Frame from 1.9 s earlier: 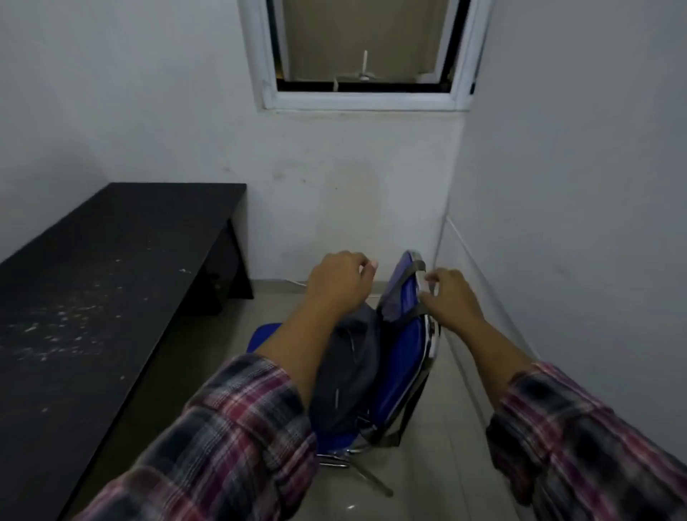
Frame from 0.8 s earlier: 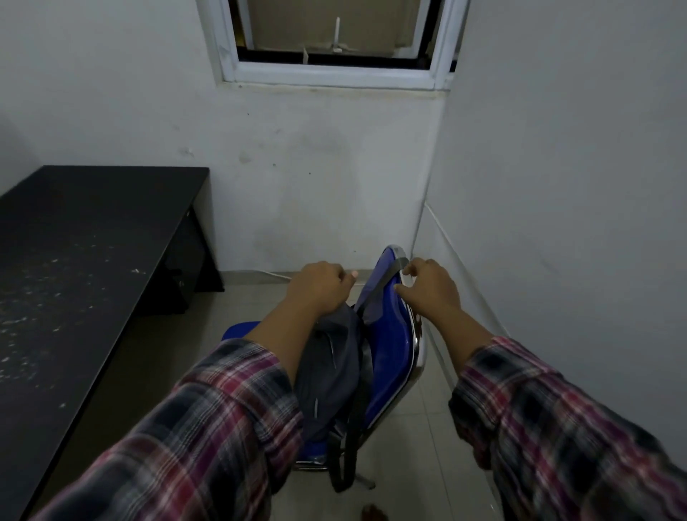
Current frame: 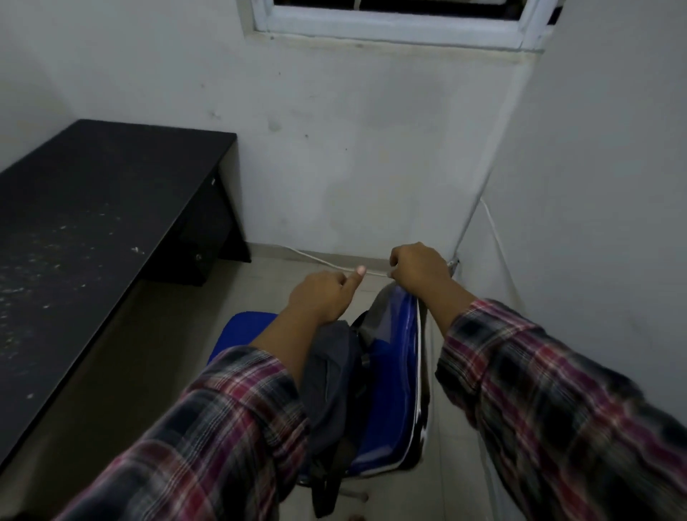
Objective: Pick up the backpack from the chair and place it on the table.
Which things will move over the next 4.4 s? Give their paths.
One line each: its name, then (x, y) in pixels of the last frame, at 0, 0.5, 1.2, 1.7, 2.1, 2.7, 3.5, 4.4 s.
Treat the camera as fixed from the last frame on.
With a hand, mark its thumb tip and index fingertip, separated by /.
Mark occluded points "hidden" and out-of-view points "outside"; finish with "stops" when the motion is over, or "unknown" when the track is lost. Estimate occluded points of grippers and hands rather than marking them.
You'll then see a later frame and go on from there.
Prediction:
gray backpack: (331, 385) (312, 391) (246, 393) (149, 322) (55, 238) (41, 159) (58, 85) (119, 122)
left hand: (364, 268)/(345, 299) (316, 292)/(301, 318) (226, 322)/(228, 345) (69, 308)/(153, 325) (54, 309)/(116, 322) outside/(67, 215) (15, 123)/(64, 130) (80, 132)/(89, 172)
right hand: (394, 270)/(398, 264) (325, 328)/(354, 327) (292, 336)/(292, 334) (206, 216)/(223, 223) (75, 132)/(68, 116) (4, 68)/(29, 68) (64, 46)/(65, 39) (151, 139)/(186, 136)

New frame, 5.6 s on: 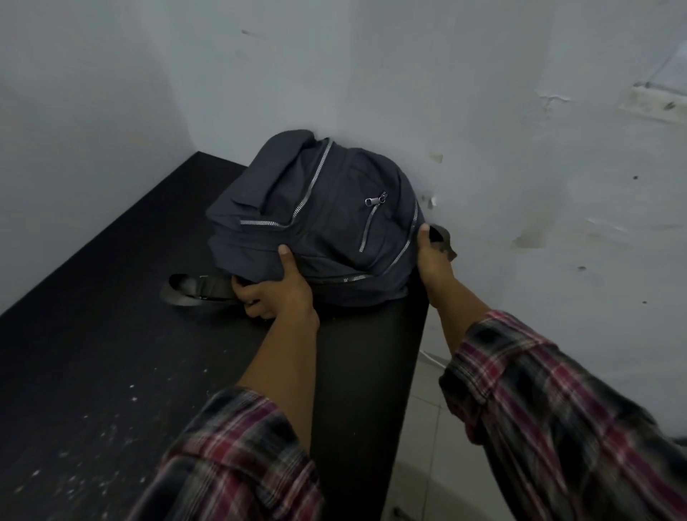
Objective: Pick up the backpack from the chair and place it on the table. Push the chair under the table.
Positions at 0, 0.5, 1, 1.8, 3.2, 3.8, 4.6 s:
gray backpack: (318, 220) (318, 223) (314, 222) (312, 222) (320, 235) stops
left hand: (284, 244)/(240, 280) (284, 246)/(239, 280) (201, 242)/(185, 287) (285, 273)/(229, 280) unknown
right hand: (421, 223)/(429, 244) (430, 213)/(402, 226) (320, 318)/(344, 274) (367, 332)/(387, 293) unknown

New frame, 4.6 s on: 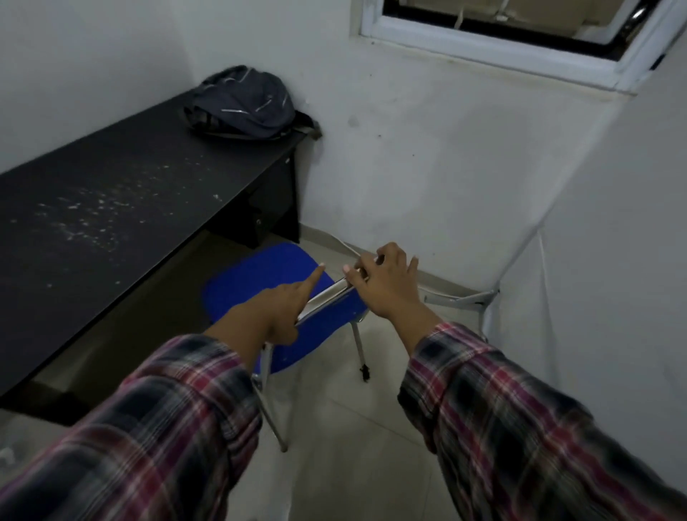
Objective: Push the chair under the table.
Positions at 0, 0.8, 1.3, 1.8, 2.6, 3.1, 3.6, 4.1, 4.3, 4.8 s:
blue chair with metal frame: (295, 312) (261, 282) (283, 285) (279, 274) (233, 240) (216, 218) (223, 220) (209, 222) (209, 223) (219, 228)
left hand: (293, 328)/(323, 257) (260, 284)/(239, 281) (293, 283)/(268, 293) (274, 257)/(250, 266) (211, 220)/(199, 234) (194, 197)/(188, 214) (210, 206)/(190, 220) (175, 213)/(154, 218) (180, 214)/(158, 222) (171, 222)/(124, 261)
right hand: (348, 266)/(360, 273) (279, 254)/(286, 252) (307, 253)/(301, 248) (293, 233)/(287, 238) (228, 193)/(233, 207) (207, 172)/(213, 185) (221, 187)/(218, 190) (194, 189)/(198, 191) (199, 191)/(205, 192) (211, 187)/(218, 188)

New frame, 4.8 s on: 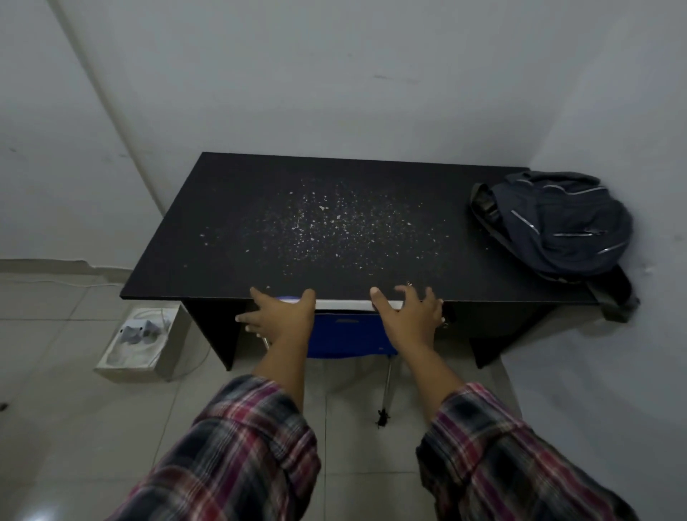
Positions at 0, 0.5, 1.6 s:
blue chair with metal frame: (341, 332) (331, 322) (343, 331)
left hand: (311, 291)/(256, 288) (308, 270)/(250, 269) (311, 245)/(274, 250)
right hand: (374, 292)/(392, 291) (370, 284)/(379, 293) (399, 240)/(433, 233)

